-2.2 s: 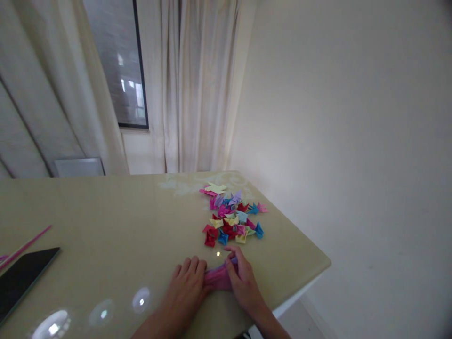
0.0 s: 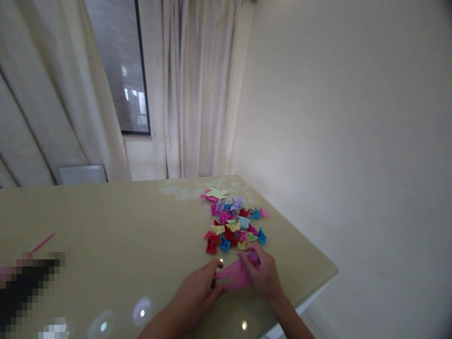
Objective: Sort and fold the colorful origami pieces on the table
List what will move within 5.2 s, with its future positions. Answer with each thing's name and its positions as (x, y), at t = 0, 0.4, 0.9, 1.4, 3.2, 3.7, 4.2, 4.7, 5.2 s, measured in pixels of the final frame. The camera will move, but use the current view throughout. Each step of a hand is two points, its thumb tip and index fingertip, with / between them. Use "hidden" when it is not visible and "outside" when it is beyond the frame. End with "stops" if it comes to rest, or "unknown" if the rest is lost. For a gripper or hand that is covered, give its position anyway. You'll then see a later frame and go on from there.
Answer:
pile of colorful origami pieces: (232, 224) (232, 224) (234, 222) (223, 221) (203, 221) (203, 221) (191, 228) (202, 224) (195, 224)
pale green paper pinwheel: (218, 193) (218, 193) (218, 189) (206, 197) (164, 230) (164, 230) (164, 230) (161, 239) (149, 259)
magenta paper pinwheel: (209, 199) (209, 199) (206, 196) (191, 205) (179, 251) (179, 251) (176, 257) (171, 266) (171, 266)
left hand: (221, 281)/(222, 270) (208, 226)/(209, 227) (233, 210)/(232, 197) (206, 218)/(206, 209) unknown
right hand: (239, 251)/(242, 251) (236, 263)/(239, 238) (243, 260)/(237, 242) (236, 237)/(237, 220) (223, 210)/(223, 204) (223, 208)/(225, 202) (201, 210)/(196, 202) (233, 232)/(232, 225) (232, 216)/(232, 210)

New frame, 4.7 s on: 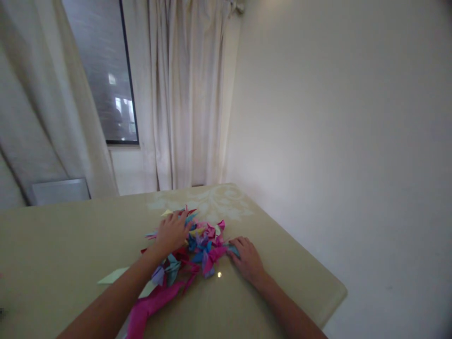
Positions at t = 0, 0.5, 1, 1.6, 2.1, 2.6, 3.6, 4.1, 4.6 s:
pile of colorful origami pieces: (192, 247) (184, 247) (178, 253) (172, 257) (180, 246) (177, 240) (172, 241) (168, 245) (163, 251)
pale green paper pinwheel: (134, 280) (120, 305) (120, 305) (179, 326) (195, 264) (203, 230) (175, 237) (156, 241) (152, 253)
magenta paper pinwheel: (148, 306) (148, 306) (148, 306) (148, 306) (221, 299) hidden hidden hidden hidden
light blue paper airplane: hidden hidden hidden (128, 291) (128, 291) (160, 296) (172, 321) (172, 321) (212, 311)
left hand: (188, 228)/(190, 217) (150, 218)/(149, 222) (123, 260)/(126, 249) outside/(164, 305) (207, 265)/(199, 244) (157, 278)/(152, 249) (182, 234)/(174, 219) (156, 280)/(153, 256) (209, 337)/(212, 276)
right hand: (229, 252)/(227, 243) (226, 232)/(227, 225) (191, 219)/(194, 215) (204, 237)/(207, 225) (211, 325)/(212, 271) (204, 237)/(208, 224) (200, 280)/(200, 256) (212, 227)/(220, 211) unknown

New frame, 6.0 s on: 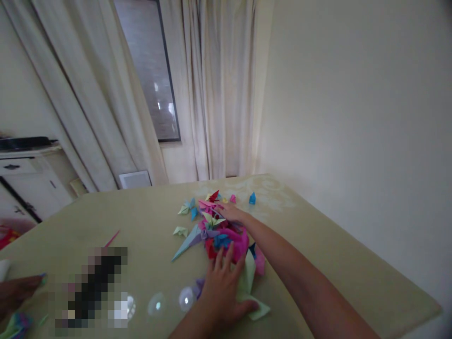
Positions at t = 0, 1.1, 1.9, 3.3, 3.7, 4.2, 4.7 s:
pile of colorful origami pieces: (220, 235) (212, 231) (213, 233) (221, 237) (221, 240) (221, 227) (220, 224)
pale green paper pinwheel: (247, 287) (236, 235) (237, 219) (228, 216) (223, 221) (232, 207) (231, 204)
magenta paper pinwheel: hidden (254, 220) (247, 207) hidden hidden (246, 204) (246, 204)
lavender paper airplane: hidden (210, 212) (210, 212) (210, 212) (210, 212) (203, 220) (194, 220)
left hand: (251, 310)/(245, 255) (188, 232)/(187, 221) (190, 270)/(187, 246) (196, 258)/(196, 238) (225, 294)/(230, 256) (234, 227)/(234, 210) (218, 218)/(218, 207)
right hand: (214, 209)/(214, 207) (254, 234)/(249, 232) (247, 227)/(242, 216) (216, 196)/(219, 190) (198, 209)/(195, 210) (266, 222)/(264, 215) (242, 253)/(240, 237)

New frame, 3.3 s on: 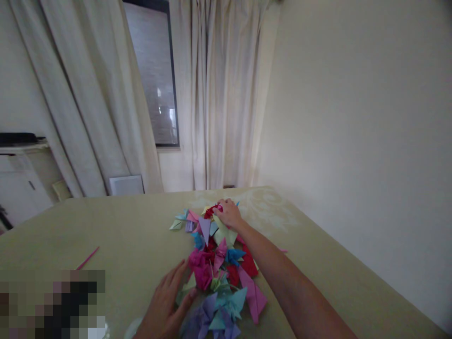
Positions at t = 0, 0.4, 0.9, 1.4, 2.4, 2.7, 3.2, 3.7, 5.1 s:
pile of colorful origami pieces: (218, 259) (217, 265) (218, 248) (218, 245) (199, 244) stops
pale green paper pinwheel: (225, 233) (220, 239) (231, 223) stops
pale green paper airplane: hidden hidden (265, 249) (265, 249) (264, 253) (264, 257) (286, 269) (277, 253) (270, 240)
pink paper airplane: (253, 295) (253, 295) (253, 295) (261, 284) (243, 268) (245, 267) (242, 260) (241, 265) (261, 247)
lavender paper airplane: (206, 229) (206, 229) (199, 242) (189, 240) (172, 237) stops
left hand: (187, 287)/(188, 259) (219, 337)/(228, 287) (233, 248)/(233, 227) (215, 236)/(216, 223) (225, 250)/(227, 242) (235, 265)/(238, 260) (238, 268)/(240, 265) (242, 270)/(243, 249) (262, 262)/(260, 243)
right hand: (214, 208)/(217, 202) (193, 225)/(190, 225) (270, 244)/(266, 234) (242, 283)/(239, 261) (260, 259)/(265, 253) (261, 261)/(264, 252) (283, 265)/(286, 262) (272, 252)/(279, 249) (270, 255)/(270, 254)

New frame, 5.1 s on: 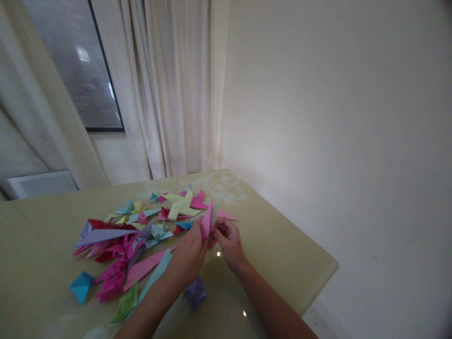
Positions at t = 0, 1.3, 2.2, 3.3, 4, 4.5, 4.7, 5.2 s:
light blue paper airplane: (157, 273) (157, 273) (157, 273) (157, 273) (169, 264) (182, 279) (185, 283) (190, 286)
pale green paper airplane: (214, 215) (237, 200) hidden (216, 220) hidden hidden hidden hidden
pink paper airplane: (206, 223) (228, 220) (213, 229) (220, 223) (220, 223) (220, 219) (221, 220) (236, 240)
red paper airplane: hidden (206, 227) hidden (219, 225) (220, 227) (221, 223) (222, 224) (237, 246)
purple origami flower: (196, 294) (196, 294) (196, 294) (196, 294) (147, 243) (154, 244) stops
left hand: (207, 236)/(206, 220) (210, 231)/(211, 228) (210, 227)/(210, 217) (197, 229)/(202, 227) (163, 263)/(165, 256) (170, 291)/(181, 287) (169, 293)/(186, 275) (186, 292)/(193, 262)
right hand: (210, 228)/(212, 227) (230, 213)/(231, 215) (211, 230)/(209, 232) (218, 226)/(217, 226) (220, 228)/(217, 225) (221, 223)/(218, 220) (220, 222)/(218, 220) (235, 242)/(232, 241)

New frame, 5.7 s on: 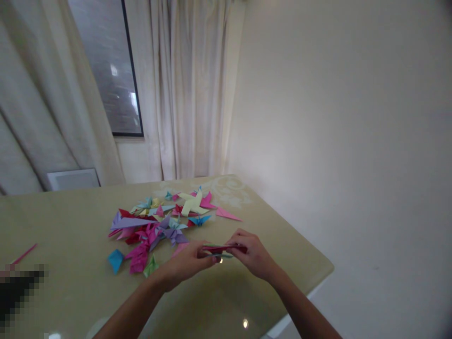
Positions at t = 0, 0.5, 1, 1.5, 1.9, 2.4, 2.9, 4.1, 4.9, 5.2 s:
light blue paper airplane: (219, 254) (221, 260) (223, 258) (228, 254) (233, 251) (249, 244) (246, 245) hidden hidden hidden
pink paper airplane: (226, 248) (222, 254) (225, 264) (232, 255) (237, 248) (243, 239) hidden (231, 250) (249, 233) (254, 230)
red paper airplane: (225, 250) (222, 256) (225, 264) (228, 249) (233, 248) (242, 237) hidden hidden hidden hidden
pink paper airplane: (181, 249) (181, 249) (181, 249) (181, 249) (181, 249) (206, 252) (248, 248) (236, 249) (257, 231) (268, 226)
pink paper airplane: (226, 215) (226, 215) (226, 215) (226, 215) (226, 215) (226, 215) (226, 215) (226, 215) (225, 214) (234, 224)
left hand: (220, 262)/(222, 256) (217, 265)/(217, 257) (213, 267)/(217, 258) (223, 262)/(222, 259) (220, 263)/(217, 258) (217, 245)/(211, 248) (234, 242)/(224, 226) (223, 232)/(219, 238) (226, 220)/(230, 220) (231, 226)/(232, 226)
right hand: (228, 249)/(223, 251) (227, 256)/(222, 257) (225, 244)/(223, 239) (237, 238)/(221, 230) (233, 250)/(234, 251) (247, 242)/(250, 245) (244, 247)/(246, 249) (236, 256)/(233, 250) (250, 237)/(248, 242) (256, 233)/(254, 237)

